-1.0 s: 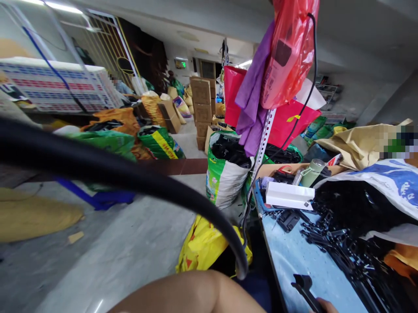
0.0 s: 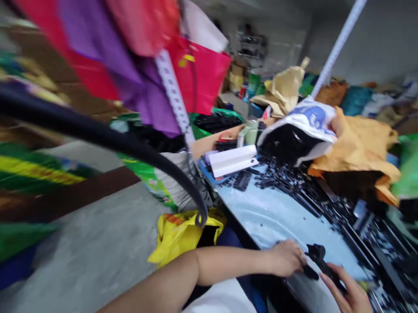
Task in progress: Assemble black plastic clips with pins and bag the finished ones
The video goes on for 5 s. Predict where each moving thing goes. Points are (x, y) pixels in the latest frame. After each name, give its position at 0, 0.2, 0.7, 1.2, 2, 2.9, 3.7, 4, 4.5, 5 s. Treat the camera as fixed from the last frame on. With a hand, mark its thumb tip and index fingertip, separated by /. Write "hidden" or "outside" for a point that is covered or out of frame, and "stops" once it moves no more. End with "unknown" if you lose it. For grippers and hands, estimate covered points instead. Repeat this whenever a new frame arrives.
black plastic clip body: (310, 272) (305, 262) (299, 263) (296, 258) (311, 269) (309, 269) (303, 271) (304, 271) (308, 272) (306, 264)
black forked plastic lever: (326, 268) (342, 305) (313, 302) (316, 293) outside outside (329, 310) outside (328, 308) (334, 300)
black slotted plastic link: hidden hidden hidden hidden (295, 271) (291, 267) hidden hidden (290, 281) (287, 272)
left hand: (296, 270)/(296, 269) (297, 264)/(296, 260) (304, 301)/(305, 270) (304, 294)/(302, 272) (305, 233)/(309, 235) (296, 249)/(296, 251) (314, 304)/(316, 282) (309, 300)/(317, 280) (302, 282)/(310, 268) (291, 254)/(305, 262)
right hand: (329, 285)/(325, 273) (337, 311)/(331, 301) (309, 302)/(313, 302) (318, 296)/(321, 297) (383, 253)/(377, 249) (340, 290)/(336, 288) (320, 308)/(316, 284) outside/(327, 286) (326, 307)/(332, 301) outside

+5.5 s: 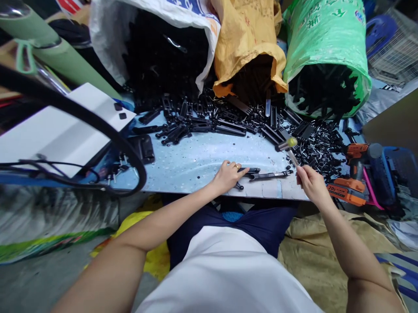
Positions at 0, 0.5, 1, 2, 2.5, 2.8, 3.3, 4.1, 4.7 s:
black plastic clip body: (247, 170) (247, 170) (248, 177) (240, 147) stops
small hammer with yellow tip: (300, 170) (317, 167) (320, 176) stops
black plastic clip body: (270, 137) (270, 137) (270, 137) (271, 131) (254, 156) (241, 177) (251, 172) (258, 169) (254, 158)
black slotted plastic link: hidden hidden hidden (212, 123) (212, 139) (221, 153) (243, 161) stops
left hand: (238, 172)/(248, 169) (244, 177)/(248, 170) (251, 176)/(240, 176) (222, 133)/(224, 129) (218, 143)/(212, 135) (229, 158)/(225, 150) (239, 163)/(243, 155) (232, 149)/(236, 137) (240, 165)/(245, 154)
right hand: (296, 167)/(296, 179) (311, 162)/(311, 170) (263, 188)/(272, 181) (268, 140)/(272, 143) (249, 166)/(249, 154) (240, 184)/(237, 173) (249, 159)/(241, 150) (257, 155)/(247, 148) (248, 165)/(241, 146)

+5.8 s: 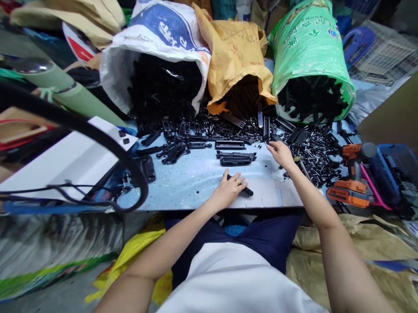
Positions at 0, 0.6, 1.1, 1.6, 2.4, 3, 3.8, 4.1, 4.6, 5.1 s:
black plastic clip body: (242, 187) (239, 186) (239, 184) (227, 187) (229, 190) (245, 188) (244, 186) (244, 187) stops
black slotted plastic link: (230, 186) (231, 202) (231, 201) hidden hidden (234, 197) (234, 194) (234, 194) (235, 199) (239, 203)
black forked plastic lever: hidden hidden hidden (264, 181) (260, 192) (267, 197) stops
small metal pin: hidden hidden hidden hidden hidden hidden hidden (288, 168) (268, 177) hidden
left hand: (236, 188)/(247, 183) (237, 187)/(243, 181) (240, 188)/(244, 180) (254, 177)/(247, 175) (251, 199)/(244, 188) (262, 144)/(263, 144) (228, 176)/(227, 178) (230, 181)/(229, 180) (227, 189)/(231, 184) (243, 194)/(242, 182)
right hand: (267, 147)/(266, 144) (289, 121)/(293, 115) (295, 116)/(302, 112) (261, 195)/(259, 182) (255, 196)/(257, 193) (266, 199)/(267, 193) (277, 158)/(278, 153) (286, 169)/(285, 167) (270, 178)/(266, 177) (260, 194)/(254, 191)

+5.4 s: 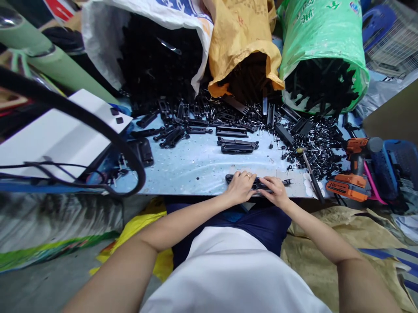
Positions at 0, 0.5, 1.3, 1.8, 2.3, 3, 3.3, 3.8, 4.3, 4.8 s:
black plastic clip body: (244, 180) (243, 181) (270, 235) (235, 138) stops
black forked plastic lever: (269, 183) (268, 185) (286, 245) hidden hidden hidden hidden hidden hidden hidden
black plastic clip body: (285, 135) (285, 135) (285, 135) (285, 128) (254, 166) (253, 165) (250, 170) (243, 177) (240, 178) (239, 179)
black slotted plastic link: hidden hidden hidden hidden (193, 130) (245, 164) (246, 162) (236, 180) (229, 194) hidden
left hand: (257, 191)/(255, 176) (257, 192)/(253, 179) (253, 241)/(271, 211) (236, 148)/(238, 138) (200, 132)/(197, 127) (242, 169)/(247, 158) (241, 165)/(247, 152) (233, 174)/(235, 159) (232, 175)/(241, 172) (232, 178)/(240, 173)
right hand: (260, 189)/(257, 179) (262, 190)/(255, 182) (272, 194)/(253, 178) (280, 130)/(283, 123) (250, 166)/(247, 154) (248, 171)/(243, 154) (243, 172)/(244, 151) (269, 142)/(269, 135) (321, 114)/(317, 112) (316, 115)/(317, 110)

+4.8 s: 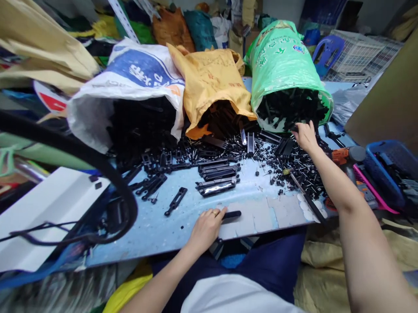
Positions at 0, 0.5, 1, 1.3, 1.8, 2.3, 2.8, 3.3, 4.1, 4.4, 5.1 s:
black plastic clip body: (227, 216) (219, 214) (216, 216) (215, 217) (216, 218) (216, 218) (228, 216) (228, 213) (231, 216) (235, 230) (223, 210)
black forked plastic lever: (294, 130) (259, 217) (253, 217) (250, 215) (260, 215) (260, 215) (260, 215) (251, 215) (257, 213) (255, 229) (237, 210)
small metal pin: hidden hidden hidden hidden hidden hidden (252, 200) (243, 210) hidden hidden hidden
left hand: (218, 217)/(227, 208) (231, 214)/(237, 206) (241, 229)/(234, 209) (237, 225)/(231, 210) (275, 193)/(271, 191) (233, 197)/(234, 191) (202, 222)/(204, 215) (206, 224)/(212, 220) (241, 227)/(237, 212) (228, 231)/(223, 230) (235, 228)/(230, 206)
right hand: (292, 133)/(291, 127) (247, 228)/(251, 220) (241, 225)/(246, 217) (238, 223)/(242, 214) (278, 202)/(276, 201) (291, 189)/(285, 184) (255, 201)/(253, 199) (240, 213)/(243, 214) (251, 222)/(253, 208) (250, 247)/(265, 227) (214, 176)/(214, 175)

